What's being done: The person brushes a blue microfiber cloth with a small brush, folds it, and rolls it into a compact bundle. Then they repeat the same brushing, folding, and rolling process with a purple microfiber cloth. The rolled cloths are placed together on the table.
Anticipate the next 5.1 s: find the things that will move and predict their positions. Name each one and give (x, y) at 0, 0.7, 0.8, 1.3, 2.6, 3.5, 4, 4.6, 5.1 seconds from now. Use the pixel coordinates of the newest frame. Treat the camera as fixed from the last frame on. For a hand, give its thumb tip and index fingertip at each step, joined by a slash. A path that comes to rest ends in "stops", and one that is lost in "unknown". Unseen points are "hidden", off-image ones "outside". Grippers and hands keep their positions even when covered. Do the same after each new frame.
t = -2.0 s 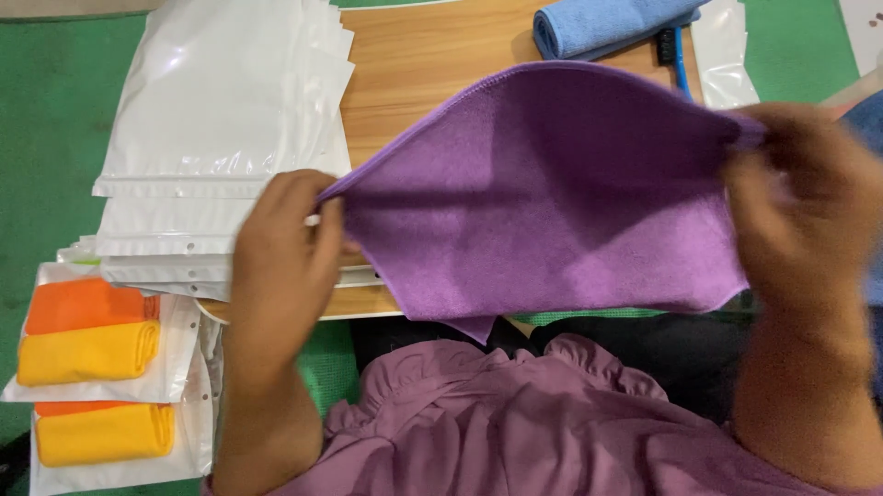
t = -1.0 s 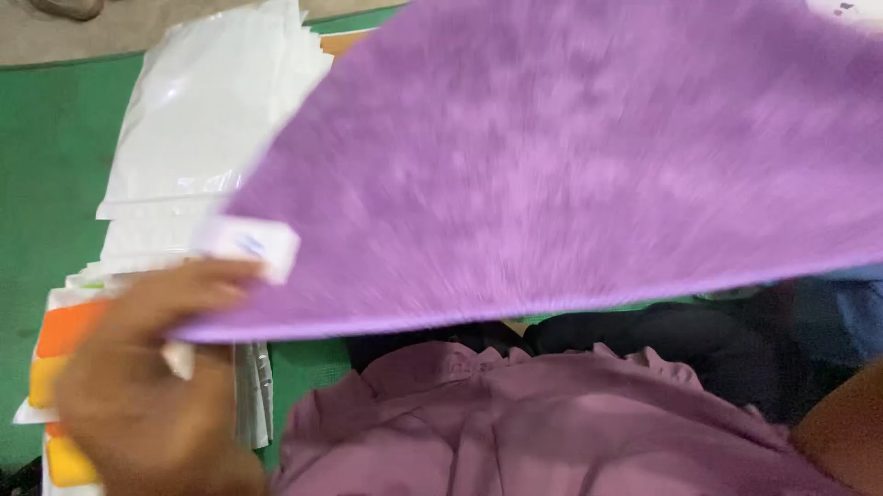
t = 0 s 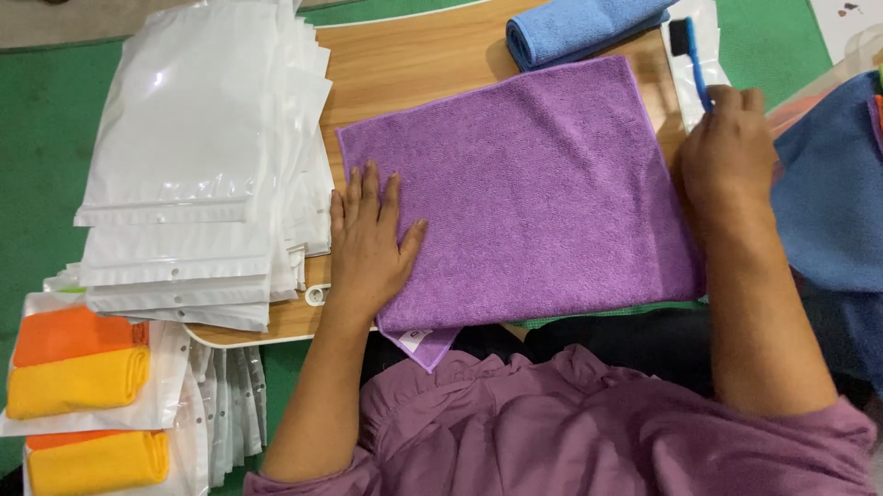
small blue brush with black bristles: (700, 83) (660, 116) (578, 114) (638, 99) (607, 162) (686, 200) (671, 206) (657, 202) (508, 256)
left hand: (421, 220)/(395, 173) (424, 220)/(389, 178) (423, 218)/(388, 178) (423, 223)/(389, 175) (418, 219)/(386, 172) (425, 246)/(392, 186) (437, 271)/(397, 207) stops
right hand: (708, 120)/(705, 95) (687, 180)/(681, 141) (628, 196)/(616, 163) (678, 174)/(673, 123) (644, 236)/(634, 200) (658, 277)/(652, 236) (663, 287)/(651, 253) (644, 276)/(632, 243) (537, 306)/(512, 278)

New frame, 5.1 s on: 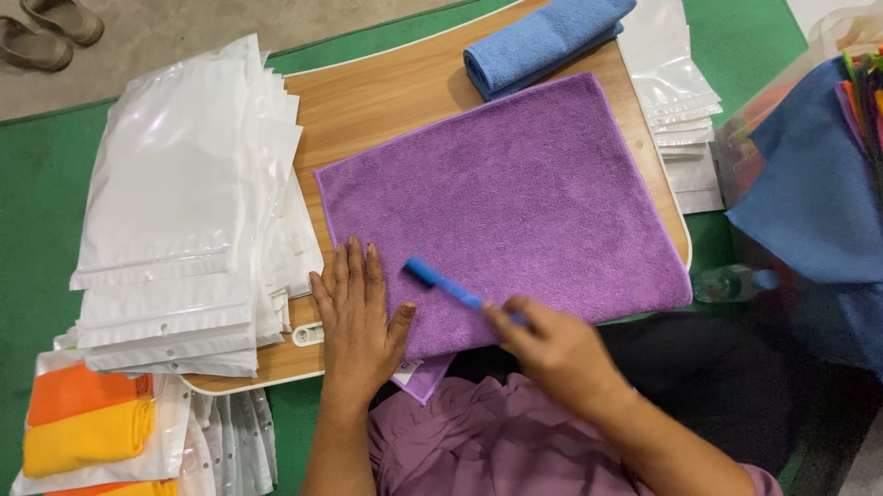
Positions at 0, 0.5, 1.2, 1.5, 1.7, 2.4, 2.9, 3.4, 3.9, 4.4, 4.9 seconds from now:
purple microfiber cloth: (497, 220) (497, 220) (497, 220) (497, 220) (497, 220) (503, 223) (491, 190) (478, 200) stops
small blue brush with black bristles: (465, 295) (494, 253) (483, 330) (666, 229) (715, 177) (617, 74) (672, 2) (459, 289) (504, 254) (649, 206) (611, 246)
left hand: (414, 306)/(373, 245) (417, 302)/(375, 246) (415, 301)/(375, 244) (416, 301)/(378, 248) (406, 278)/(383, 229) (345, 186)/(348, 172) (318, 137)/(306, 103) (393, 278)/(361, 233) stops
right hand: (523, 328)/(493, 303) (554, 295)/(531, 281) (550, 354)/(519, 333) (705, 283)/(688, 248) (723, 221)/(730, 197) (623, 116)/(633, 120) (664, 20)/(652, 8) (513, 322)/(489, 305) (561, 308)/(536, 283) (671, 268)/(657, 234) (653, 311)/(636, 276)

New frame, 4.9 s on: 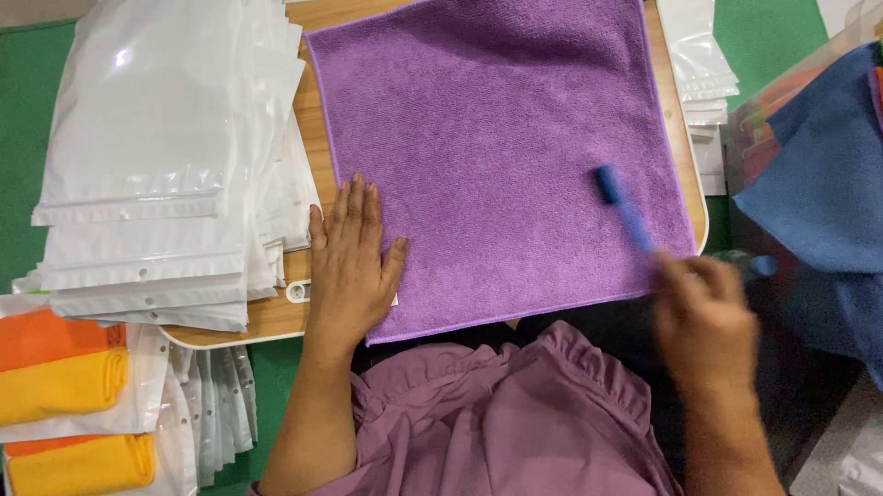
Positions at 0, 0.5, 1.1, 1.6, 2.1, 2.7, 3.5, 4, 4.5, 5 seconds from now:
purple microfiber cloth: (501, 163) (501, 163) (501, 163) (501, 163) (501, 163) (515, 252) (508, 187) (496, 192) stops
small blue brush with black bristles: (632, 222) (538, 289) (567, 304) (544, 285) (659, 268) (789, 366) (642, 49) (642, 65) (659, 84) (659, 84)
left hand: (404, 239)/(374, 184) (403, 239)/(375, 184) (406, 240)/(377, 185) (409, 242)/(383, 190) (432, 355)/(427, 307) (352, 405)/(364, 396) (359, 135)/(356, 123) (331, 147)/(338, 142) (329, 151)/(330, 148) (314, 156)/(321, 144)
right hand: (666, 291)/(655, 254) (602, 338)/(578, 310) (620, 348)/(603, 325) (604, 327)/(585, 305) (677, 292)/(691, 266) (791, 369)/(776, 356) (659, 96)/(656, 89) (679, 102)/(669, 82) (627, 82)/(626, 76) (664, 102)/(654, 77)

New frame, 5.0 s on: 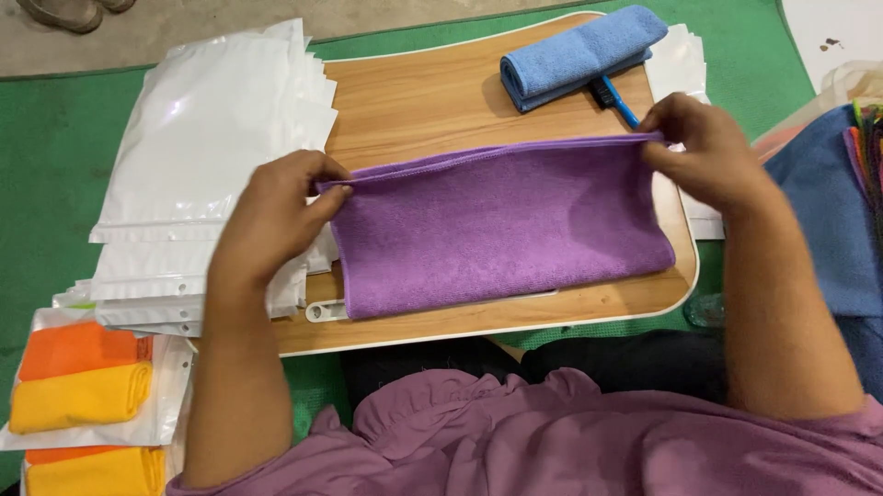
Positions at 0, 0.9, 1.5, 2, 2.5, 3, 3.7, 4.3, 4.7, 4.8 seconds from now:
purple microfiber cloth: (499, 225) (504, 231) (514, 234) (522, 232) (484, 262) (497, 212) (490, 228) (489, 235) (474, 207) (474, 211)
left hand: (344, 191)/(350, 180) (490, 344)/(498, 306) (461, 266)/(473, 227) (495, 273)/(508, 235) (472, 292)/(483, 251) (423, 262)/(419, 192) (420, 279)/(424, 245) (418, 261)/(417, 242) (409, 215)/(413, 197) (408, 217)/(414, 197)
right hand: (652, 151)/(643, 130) (553, 182)/(544, 151) (494, 366)/(454, 329) (474, 360)/(437, 352) (491, 390)/(458, 371) (536, 268)/(541, 219) (550, 299)/(540, 263) (566, 273)/(561, 244) (543, 225)/(541, 197) (529, 217)/(521, 189)

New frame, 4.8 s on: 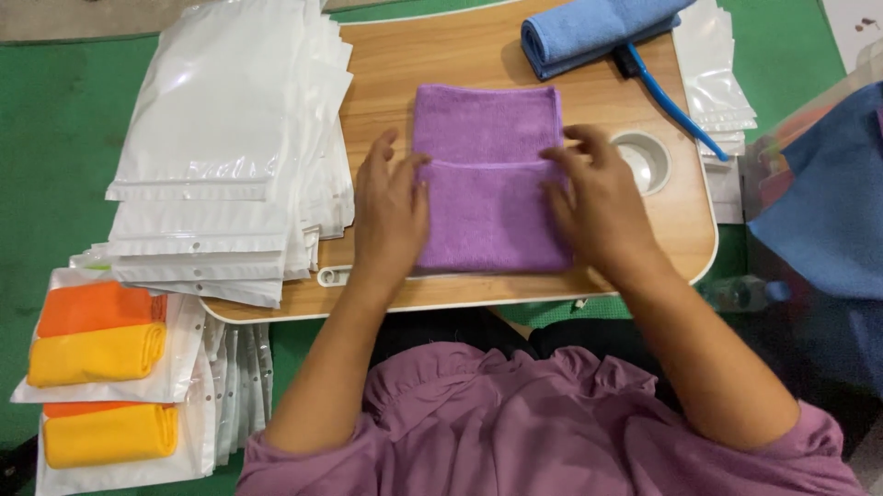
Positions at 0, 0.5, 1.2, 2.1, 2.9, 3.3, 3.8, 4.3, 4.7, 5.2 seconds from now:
purple microfiber cloth: (490, 179) (489, 180) (490, 194) (485, 216) (488, 197) (488, 209) (489, 216) (533, 161) (533, 122) (536, 110)
left hand: (423, 184)/(429, 163) (489, 240)/(473, 182) (437, 204)/(421, 152) (418, 210)/(421, 196) (408, 200)/(421, 172) (421, 233)/(416, 222) (427, 253)/(409, 206) (462, 190)/(443, 138) (465, 158)/(446, 110) (477, 142)/(470, 93)
right hand: (546, 186)/(539, 157) (521, 182)/(519, 153) (550, 181)/(536, 148) (553, 211)/(555, 216) (572, 185)/(560, 159) (565, 230)/(551, 218) (552, 231)/(562, 163) (590, 167)/(617, 115) (597, 125)/(627, 73) (600, 85)/(599, 67)

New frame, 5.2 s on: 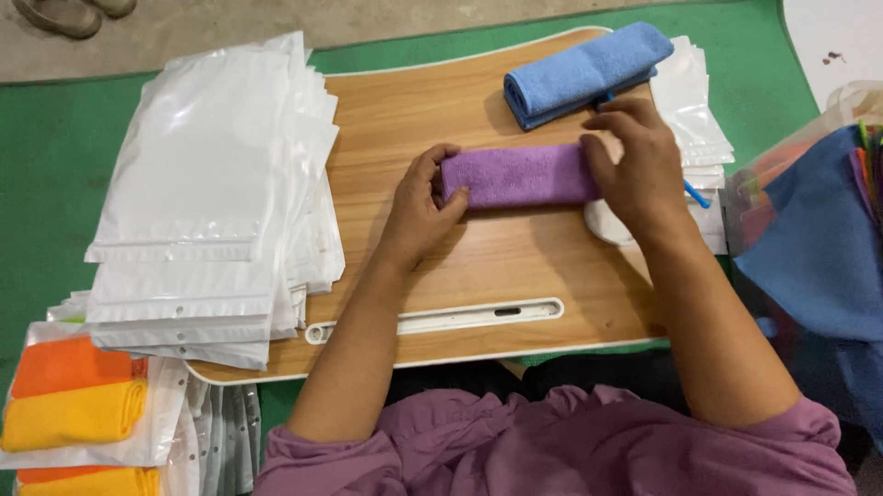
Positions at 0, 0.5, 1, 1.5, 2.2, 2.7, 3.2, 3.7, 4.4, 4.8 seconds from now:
purple microfiber cloth: (521, 176) (479, 159) (485, 149) (470, 123) stops
rolled blue microfiber cloth: (586, 74) (592, 66) (562, 47) (452, 144) (477, 178) (479, 186) (486, 189) (495, 195) (497, 203) (500, 206)
left hand: (465, 198)/(456, 151) (433, 177)/(442, 158) (428, 164)/(427, 160) (401, 150)/(416, 151) (415, 145)/(424, 147) (420, 180)/(418, 151) (437, 194)/(425, 160) (445, 191)/(430, 167) (450, 190)/(429, 168) (433, 172)/(435, 167)
right hand: (583, 141)/(581, 126) (523, 117)/(525, 89) (538, 85)/(534, 59) (526, 158)/(545, 140) (545, 205)/(525, 165) (532, 189)/(518, 167) (523, 199)/(520, 181) (528, 187)/(539, 180) (487, 189)/(487, 168) (495, 190)/(493, 173)

